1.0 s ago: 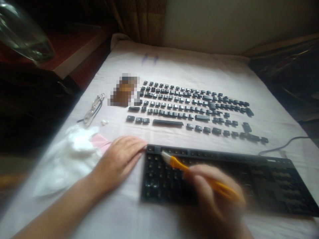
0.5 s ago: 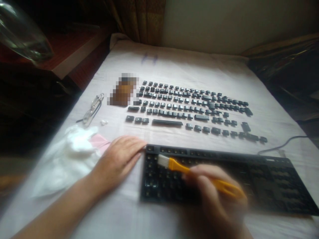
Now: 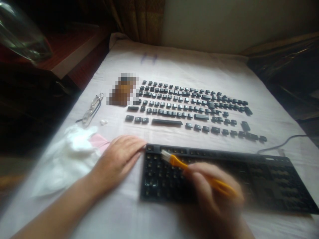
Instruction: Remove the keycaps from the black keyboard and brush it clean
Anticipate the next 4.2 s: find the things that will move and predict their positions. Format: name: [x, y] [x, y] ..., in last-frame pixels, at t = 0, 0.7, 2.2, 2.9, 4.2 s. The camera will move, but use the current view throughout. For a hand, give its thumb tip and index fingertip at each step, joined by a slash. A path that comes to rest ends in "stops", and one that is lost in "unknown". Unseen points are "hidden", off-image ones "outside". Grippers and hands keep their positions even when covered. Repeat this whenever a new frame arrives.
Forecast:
yellow-handled cleaning brush: [197, 173] [194, 175] [196, 174] [190, 176] [190, 178]
right hand: [194, 172]/[189, 173] [193, 176]/[187, 176] [193, 174]/[187, 175] [189, 177]/[182, 179] [190, 177]/[184, 180]

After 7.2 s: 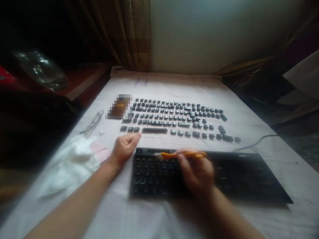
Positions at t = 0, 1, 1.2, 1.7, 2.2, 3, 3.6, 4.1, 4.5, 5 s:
yellow-handled cleaning brush: [181, 155] [175, 166] [175, 165] [172, 169] [172, 169] [176, 171] [178, 171] [177, 172] [180, 170] [177, 172]
right hand: [181, 155]/[177, 155] [176, 163]/[171, 164] [178, 165]/[174, 167] [174, 169]/[170, 171] [175, 170]/[170, 172] [173, 168]/[168, 168] [173, 167]/[170, 168] [172, 169]/[168, 169] [175, 168]/[171, 168] [172, 170]/[168, 170]

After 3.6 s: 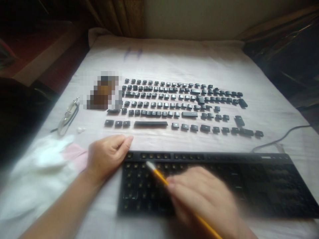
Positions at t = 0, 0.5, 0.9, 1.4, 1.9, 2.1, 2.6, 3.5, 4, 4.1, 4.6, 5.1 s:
yellow-handled cleaning brush: [181, 199] [180, 200] [185, 198] [180, 202] [181, 202] [182, 201] [177, 206] [175, 208] [185, 198] [192, 188] [188, 166] [190, 162]
left hand: [129, 138]/[119, 154] [129, 138]/[119, 154] [129, 138]/[119, 154] [129, 139]/[119, 153] [129, 138]/[119, 154] [130, 139]/[119, 154] [130, 139]/[119, 153] [129, 138]/[119, 153] [130, 139]/[119, 154] [130, 140]/[118, 155] [131, 153]/[118, 162] [131, 149]/[119, 159]
right hand: [174, 189]/[169, 191] [172, 193]/[166, 195] [177, 192]/[171, 193] [173, 195]/[166, 195] [177, 199]/[171, 198] [174, 193]/[169, 195] [170, 201]/[163, 201] [169, 204]/[161, 202] [182, 199]/[171, 192] [185, 186]/[174, 180] [184, 169]/[172, 163] [185, 165]/[176, 159]

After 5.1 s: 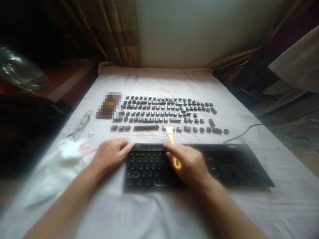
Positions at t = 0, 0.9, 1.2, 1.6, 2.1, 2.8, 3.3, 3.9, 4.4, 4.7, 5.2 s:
yellow-handled cleaning brush: [173, 148] [196, 136] [181, 148] [174, 154] [171, 157] [171, 159] [170, 160] [170, 162] [173, 161] [169, 162] [178, 162]
left hand: [132, 145]/[123, 154] [125, 125]/[126, 134] [133, 129]/[134, 138] [135, 130]/[136, 140] stops
right hand: [171, 150]/[164, 147] [191, 134]/[188, 137] [176, 148]/[173, 151] [170, 153]/[166, 154] [168, 155]/[164, 157] [166, 157]/[162, 159] [166, 160]/[162, 161] [164, 160]/[161, 161] [166, 161]/[162, 161] [163, 162]/[160, 163] [171, 160]/[167, 162]

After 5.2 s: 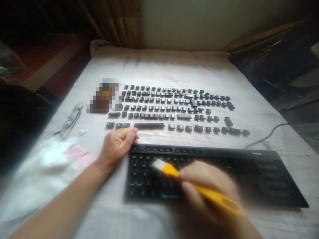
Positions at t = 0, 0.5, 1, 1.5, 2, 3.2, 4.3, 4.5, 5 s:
yellow-handled cleaning brush: [195, 185] [194, 177] [192, 179] [196, 178] [190, 182] [189, 182] [186, 184] [188, 185] [189, 181]
right hand: [185, 180]/[179, 183] [185, 171]/[180, 176] [184, 174]/[178, 178] [187, 170]/[182, 175] [181, 175]/[176, 180] [180, 176]/[175, 179] [177, 177]/[173, 181] [181, 178]/[175, 181] [180, 173]/[174, 178]

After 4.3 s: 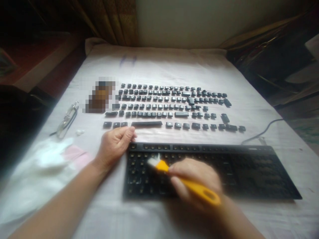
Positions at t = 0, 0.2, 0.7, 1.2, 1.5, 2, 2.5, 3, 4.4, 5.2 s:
yellow-handled cleaning brush: [183, 181] [185, 182] [186, 177] [181, 184] [187, 176] [181, 181] [185, 182] [181, 179] [178, 182] [177, 181]
right hand: [174, 175]/[170, 178] [178, 175]/[172, 178] [177, 170]/[172, 176] [173, 179]/[168, 182] [180, 170]/[175, 176] [171, 177]/[166, 178] [177, 176]/[171, 178] [172, 175]/[167, 176] [170, 179]/[164, 177] [170, 179]/[164, 177]

